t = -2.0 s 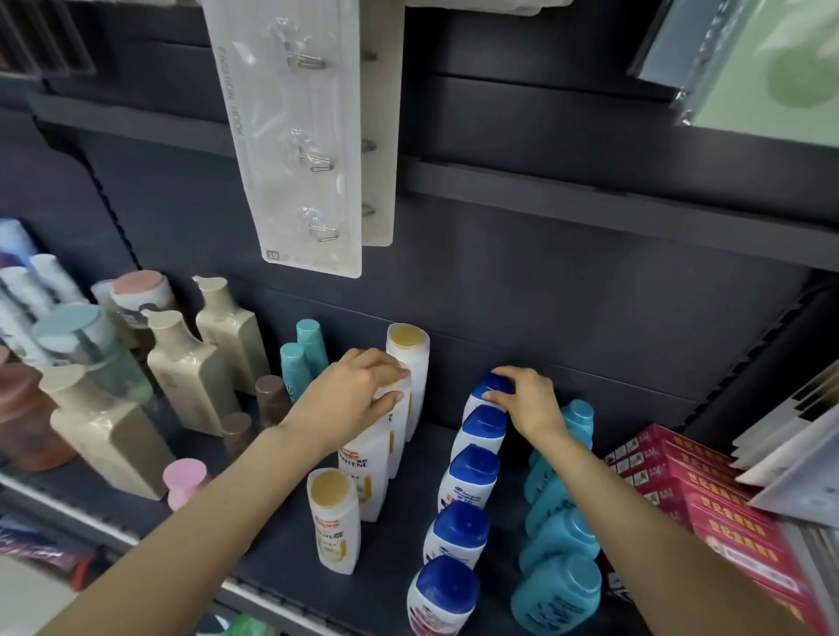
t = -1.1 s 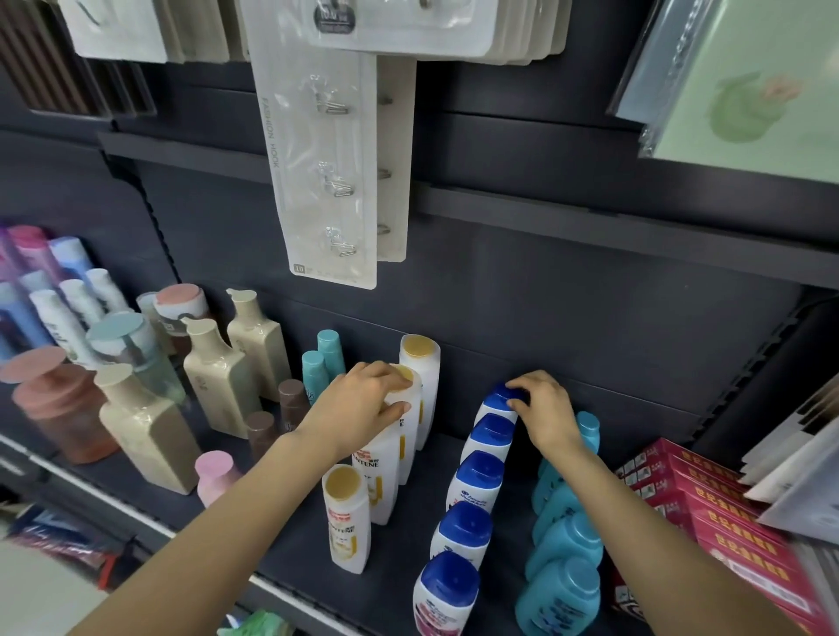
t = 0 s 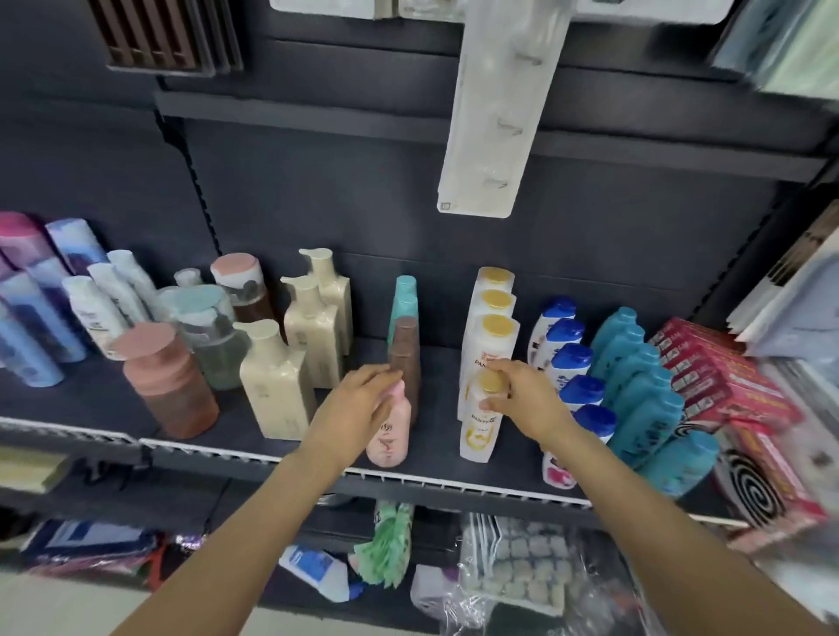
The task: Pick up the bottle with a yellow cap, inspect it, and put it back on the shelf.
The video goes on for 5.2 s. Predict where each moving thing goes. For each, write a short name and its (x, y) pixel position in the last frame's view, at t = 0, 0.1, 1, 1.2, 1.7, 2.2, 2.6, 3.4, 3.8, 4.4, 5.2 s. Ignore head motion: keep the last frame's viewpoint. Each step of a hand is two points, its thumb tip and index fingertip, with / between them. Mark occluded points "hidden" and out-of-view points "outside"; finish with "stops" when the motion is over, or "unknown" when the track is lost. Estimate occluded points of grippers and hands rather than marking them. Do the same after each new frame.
small white Pantene bottle with yellow cap: (482, 416) (481, 419) (507, 353) (504, 351) (500, 353) (488, 352) (493, 370) (498, 397) (490, 425) stops
left hand: (388, 397)/(399, 370) (388, 400)/(400, 374) (434, 363)/(447, 359) (436, 367)/(442, 345) (435, 406)/(448, 351) (439, 429)/(449, 349) (456, 448)/(472, 390) (404, 405)/(415, 371) (402, 409)/(416, 368) (404, 404)/(417, 364) (411, 342)/(413, 317)
right hand: (482, 399)/(487, 357) (482, 406)/(488, 369) (586, 337)/(575, 323) (591, 336)/(584, 311) (593, 328)/(576, 317) (571, 321)/(563, 287) (543, 325)/(553, 302) (498, 374)/(514, 340) (493, 414)/(500, 381) (492, 416)/(497, 382) (481, 342)/(493, 313)

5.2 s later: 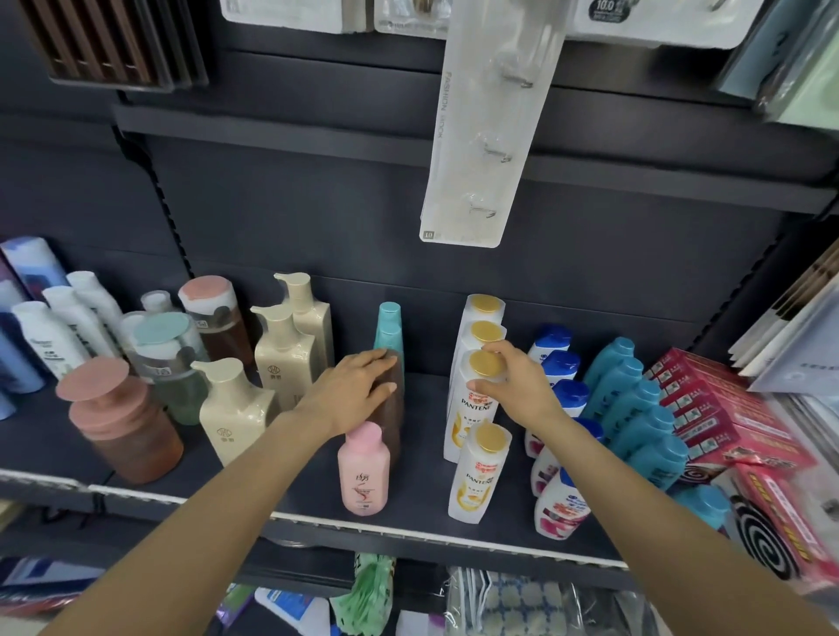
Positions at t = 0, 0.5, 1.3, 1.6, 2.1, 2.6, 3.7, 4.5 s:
tall white Pantene bottle with yellow cap: (472, 407) (491, 377) (501, 344) (529, 356) (534, 357) (541, 347) (507, 364) (489, 399)
left hand: (391, 380)/(395, 351) (392, 382)/(396, 351) (412, 353)/(419, 358) (444, 398)/(435, 359) (466, 438)/(461, 359) (482, 412)/(469, 323) (475, 417)/(485, 353) (406, 410)/(405, 358)
right hand: (468, 381)/(481, 348) (505, 340)/(520, 310) (585, 324)/(572, 318) (592, 316)/(584, 320) (565, 334)/(563, 317) (565, 326)/(574, 307) (545, 355)/(565, 279) (479, 388)/(500, 344)

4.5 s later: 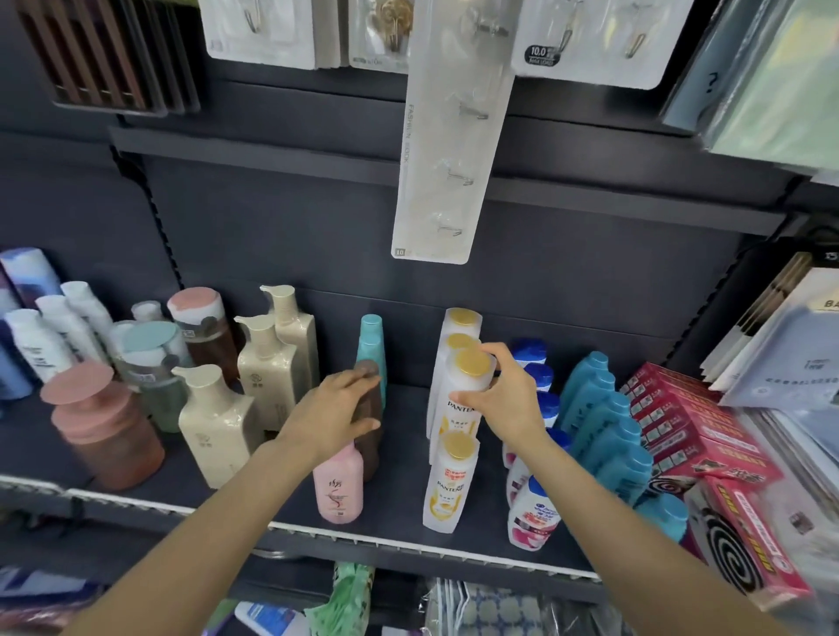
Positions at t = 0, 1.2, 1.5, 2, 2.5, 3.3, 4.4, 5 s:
tall white Pantene bottle with yellow cap: (450, 375) (450, 375) (450, 375) (512, 351) (554, 336) (622, 300) (641, 326) (614, 328)
left hand: (378, 418)/(380, 367) (458, 364)/(461, 341) (474, 347)/(472, 328) (472, 363)/(466, 330) (498, 341)/(500, 307) (488, 274)/(473, 239) (422, 328)/(416, 252) (391, 296)/(394, 267)
right hand: (449, 396)/(470, 354) (507, 383)/(511, 357) (536, 378)/(534, 356) (534, 370)/(529, 354) (534, 370)/(530, 352) (537, 349)/(533, 333) (564, 346)/(561, 294) (575, 322)/(548, 300)

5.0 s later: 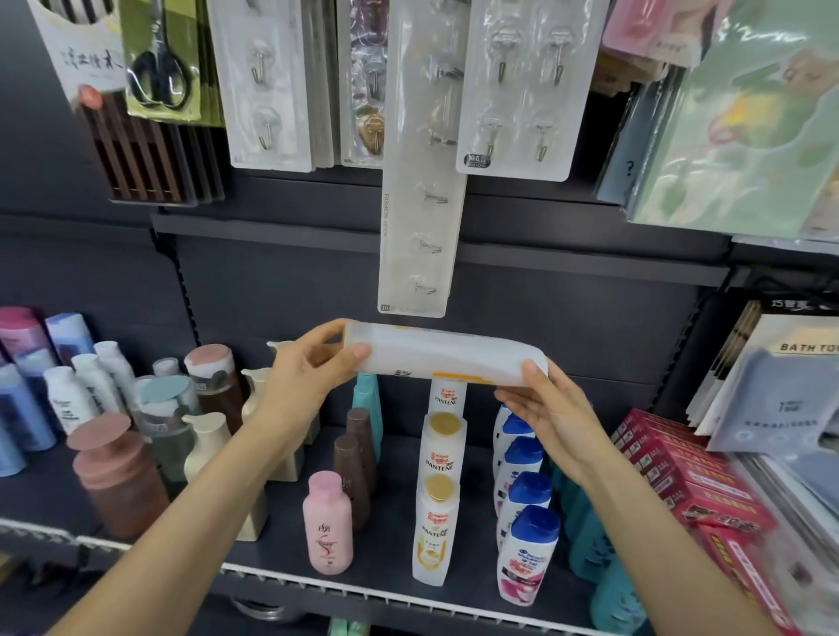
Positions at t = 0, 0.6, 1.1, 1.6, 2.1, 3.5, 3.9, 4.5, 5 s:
tall white Pantene bottle with yellow cap: (446, 355) (445, 363) (446, 354) (436, 359) (412, 348) (445, 402) stops
left hand: (364, 346)/(367, 322) (362, 340)/(364, 344) (375, 334)/(370, 337) (367, 347)/(369, 346) (389, 345)/(379, 294) (445, 414)/(452, 377) (443, 406)/(456, 375) (441, 406)/(451, 375) (446, 393)/(445, 381)
right hand: (523, 365)/(509, 348) (518, 354)/(511, 357) (525, 336)/(508, 353) (507, 368)/(495, 360) (478, 392)/(482, 364) (455, 372)/(450, 362) (455, 372)/(452, 366) (452, 374)/(452, 364) (452, 376)/(451, 356)

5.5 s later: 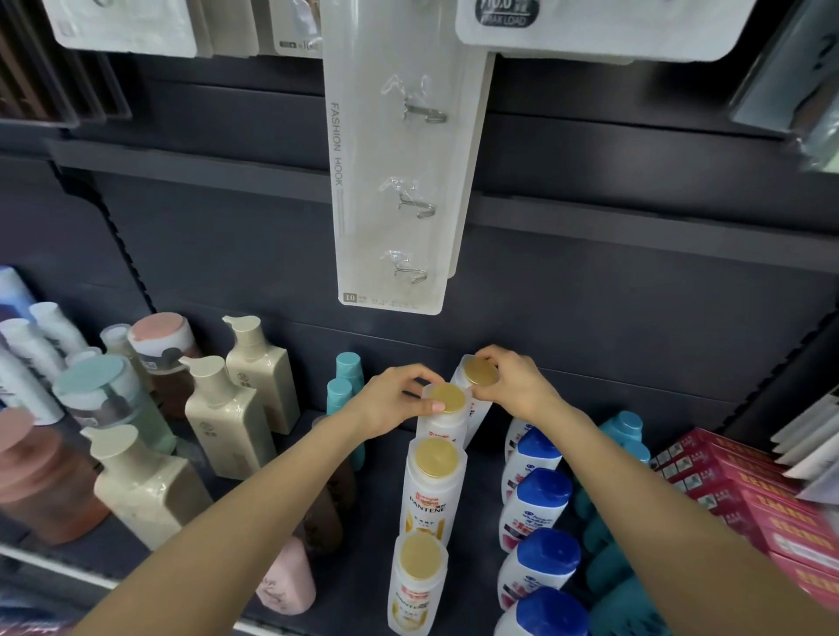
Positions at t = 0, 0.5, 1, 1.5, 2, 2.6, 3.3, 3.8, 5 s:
tall white Pantene bottle with yellow cap: (473, 392) (508, 373) (592, 350) (603, 367) (573, 372) (552, 370) (541, 357) (540, 365) (506, 341)
left hand: (444, 406)/(447, 387) (448, 404)/(445, 382) (553, 429)/(546, 354) (558, 435)/(545, 355) (499, 415)/(496, 336) (480, 445)/(467, 357) (457, 437)/(453, 333) (439, 395)/(456, 383) (441, 396)/(437, 392)
right hand: (468, 391)/(471, 359) (520, 357)/(525, 320) (676, 342)/(718, 307) (726, 396)/(747, 337) (768, 422)/(758, 371) (725, 403)/(722, 341) (725, 394)/(685, 348) (751, 392)/(680, 328) (519, 319)/(549, 282)

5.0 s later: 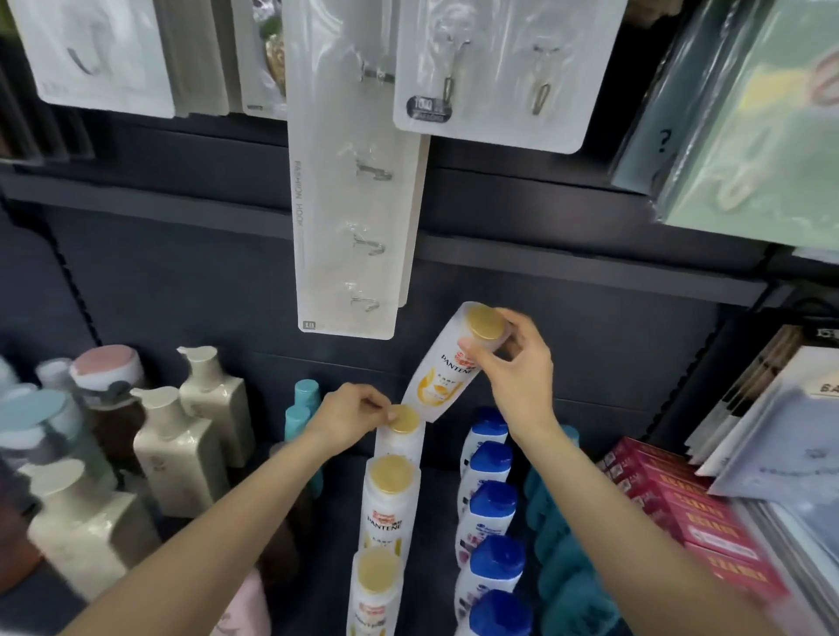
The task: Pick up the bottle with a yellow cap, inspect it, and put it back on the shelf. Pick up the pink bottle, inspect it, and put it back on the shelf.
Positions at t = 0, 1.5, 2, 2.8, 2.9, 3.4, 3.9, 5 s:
tall white Pantene bottle with yellow cap: (454, 362) (408, 398) (403, 399) (270, 474) stops
pink bottle: (244, 611) (244, 611) (244, 611) (213, 612) (218, 609) (156, 593) (149, 551) (100, 575)
left hand: (396, 416)/(393, 413) (391, 424)/(388, 413) (365, 410)/(369, 399) (91, 535)/(69, 448) (83, 539)/(67, 451) (67, 535)/(80, 461) (29, 551)/(74, 533) outside
right hand: (462, 342)/(487, 309) (402, 396)/(407, 378) (403, 385)/(397, 366) (192, 578)/(215, 526) (202, 575)/(217, 537) (164, 532)/(178, 512) (233, 526)/(239, 507) (168, 558)/(185, 516)

